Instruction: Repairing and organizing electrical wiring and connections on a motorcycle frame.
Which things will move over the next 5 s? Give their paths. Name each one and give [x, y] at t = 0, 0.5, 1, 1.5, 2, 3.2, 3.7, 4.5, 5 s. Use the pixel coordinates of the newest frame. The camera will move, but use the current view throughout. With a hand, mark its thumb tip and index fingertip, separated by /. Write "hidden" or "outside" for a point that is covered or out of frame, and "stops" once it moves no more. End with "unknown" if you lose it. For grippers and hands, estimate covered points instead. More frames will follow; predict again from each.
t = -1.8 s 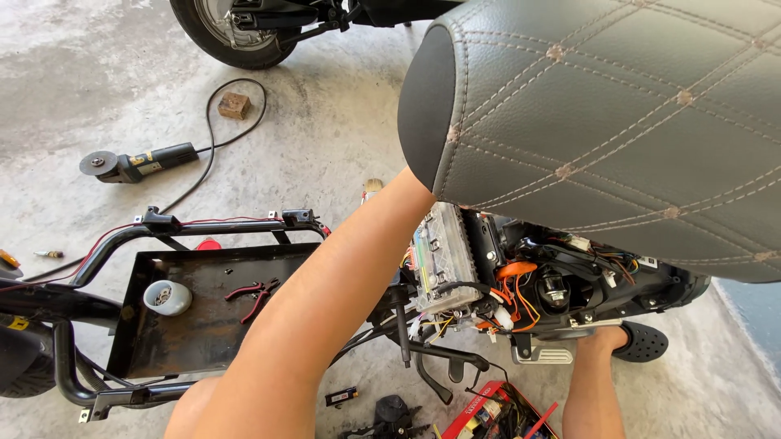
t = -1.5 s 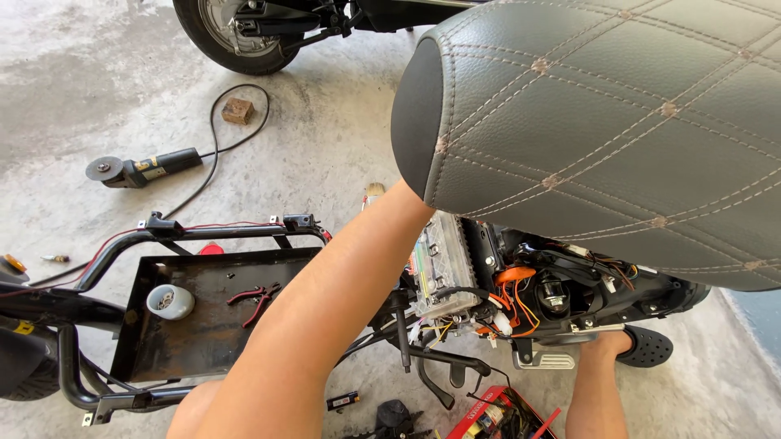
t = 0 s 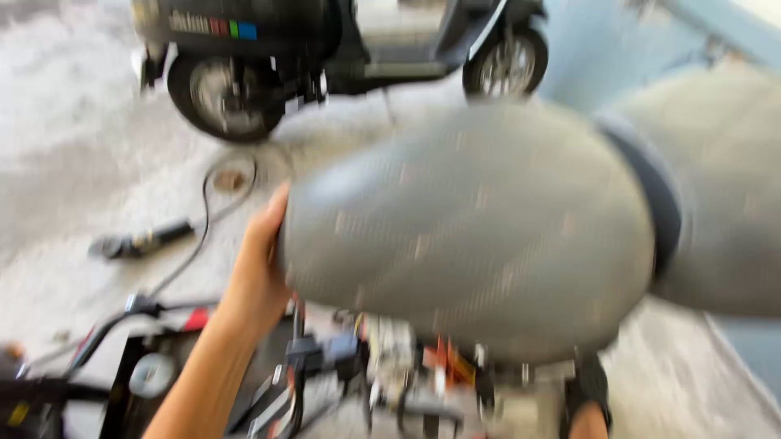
wire harness with purple tape: hidden hidden [478, 341] [456, 349] [455, 363] [457, 369] [462, 358] [417, 351] [423, 351]

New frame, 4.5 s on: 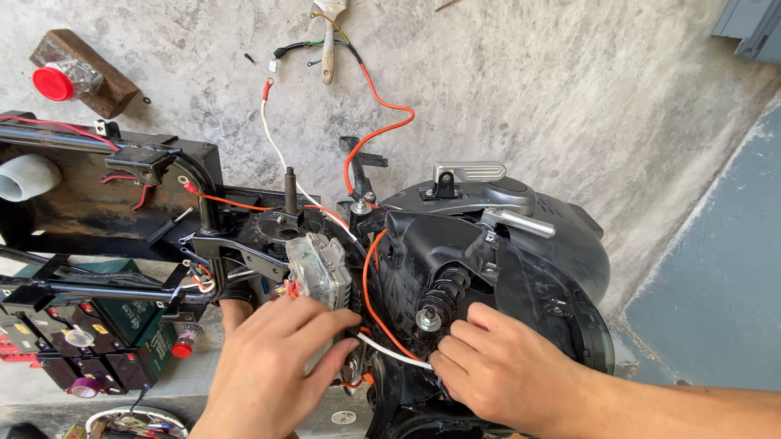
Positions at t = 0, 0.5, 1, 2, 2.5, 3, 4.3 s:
looped orange wire: [366, 268] [366, 268] [366, 268] [366, 268] [377, 265] [393, 324] [438, 421]
wire harness with purple tape: [421, 363] [428, 367] [438, 376] [441, 378] [488, 397] [488, 397] hidden
left hand: [354, 348]/[353, 321] [425, 379]/[423, 358] [431, 378]/[431, 356] [381, 388]/[384, 352] [367, 272]/[358, 261] [374, 331]/[367, 319] outside
right hand: [452, 386]/[451, 368] [454, 379]/[453, 357] [453, 389]/[453, 363] [446, 354]/[450, 340] [418, 267]/[396, 228] [444, 249]/[421, 209] outside/[776, 235]

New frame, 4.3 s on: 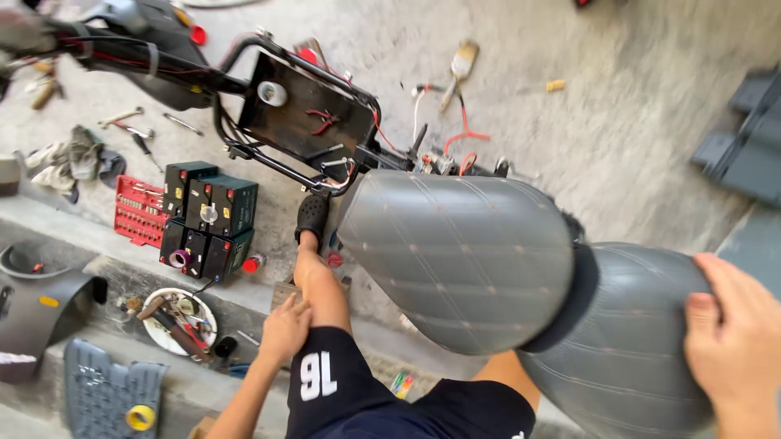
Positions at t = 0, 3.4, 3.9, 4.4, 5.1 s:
looped orange wire: [447, 244] outside hidden hidden hidden
right hand: [700, 289]/[707, 269] [381, 226]/[372, 221] unknown

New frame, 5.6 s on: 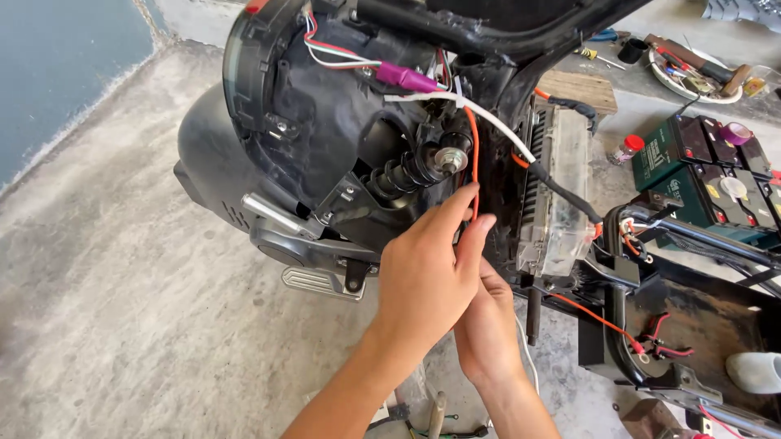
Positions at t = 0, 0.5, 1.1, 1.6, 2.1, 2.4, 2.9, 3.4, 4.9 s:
looped orange wire: hidden hidden [466, 195] [457, 197] [477, 218] [487, 241] [472, 256] [484, 259] [461, 206]
left hand: [488, 224]/[477, 195] [462, 212]/[456, 196] [452, 207]/[455, 191] [456, 203]/[451, 201] [479, 196]/[474, 205] [468, 228]/[467, 236] [420, 265]/[417, 251] [426, 264]/[416, 254] [448, 242]/[437, 242]
right hand: [466, 257]/[447, 254] [475, 251]/[453, 243] [451, 242]/[447, 230] [460, 253]/[461, 227] [456, 272]/[478, 233] [454, 283]/[469, 234] [491, 268]/[466, 248] [482, 346]/[467, 325] [471, 302]/[464, 290]

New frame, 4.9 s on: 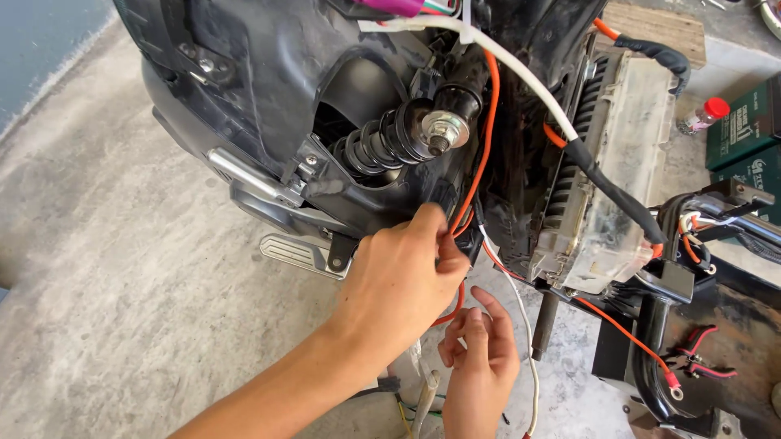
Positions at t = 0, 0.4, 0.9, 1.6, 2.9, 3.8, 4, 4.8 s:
looped orange wire: [470, 198] [480, 195] [478, 225] [494, 229] stops
white and red cable pair with ring terminals: [517, 299] [517, 299] [517, 299] [501, 306] [522, 341] [563, 332] [621, 314] [565, 339]
left hand: [448, 243]/[433, 241] [467, 229]/[458, 230] [471, 269]/[453, 259] [515, 326]/[512, 314] [497, 302]/[497, 285] [516, 264]/[506, 244] [534, 256]/[528, 238] [535, 256]/[538, 250]
right hand: [475, 312]/[470, 293] [478, 309]/[481, 289] [496, 293]/[495, 269] [562, 372]/[552, 347] [529, 367]/[530, 393] [629, 412]/[612, 415] [705, 398]/[677, 391] [583, 409]/[565, 418]

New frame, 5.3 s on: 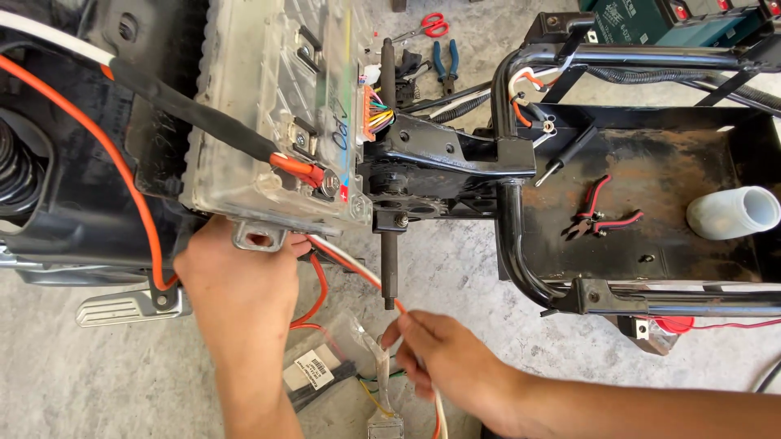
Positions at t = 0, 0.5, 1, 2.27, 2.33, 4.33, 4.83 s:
white and red cable pair with ring terminals: [369, 276] [412, 239] [434, 249] [444, 197] [447, 193] [473, 247] [475, 244]
left hand: [297, 224]/[280, 212] [300, 214]/[259, 185] [294, 214]/[288, 200] [297, 230]/[271, 214] [294, 230]/[273, 217] unknown
right hand: [401, 324]/[387, 352] [420, 253]/[410, 267] [450, 279]/[432, 258] [517, 217]/[503, 208] [523, 214]/[507, 200] [501, 263]/[484, 244] [500, 255]/[510, 242]

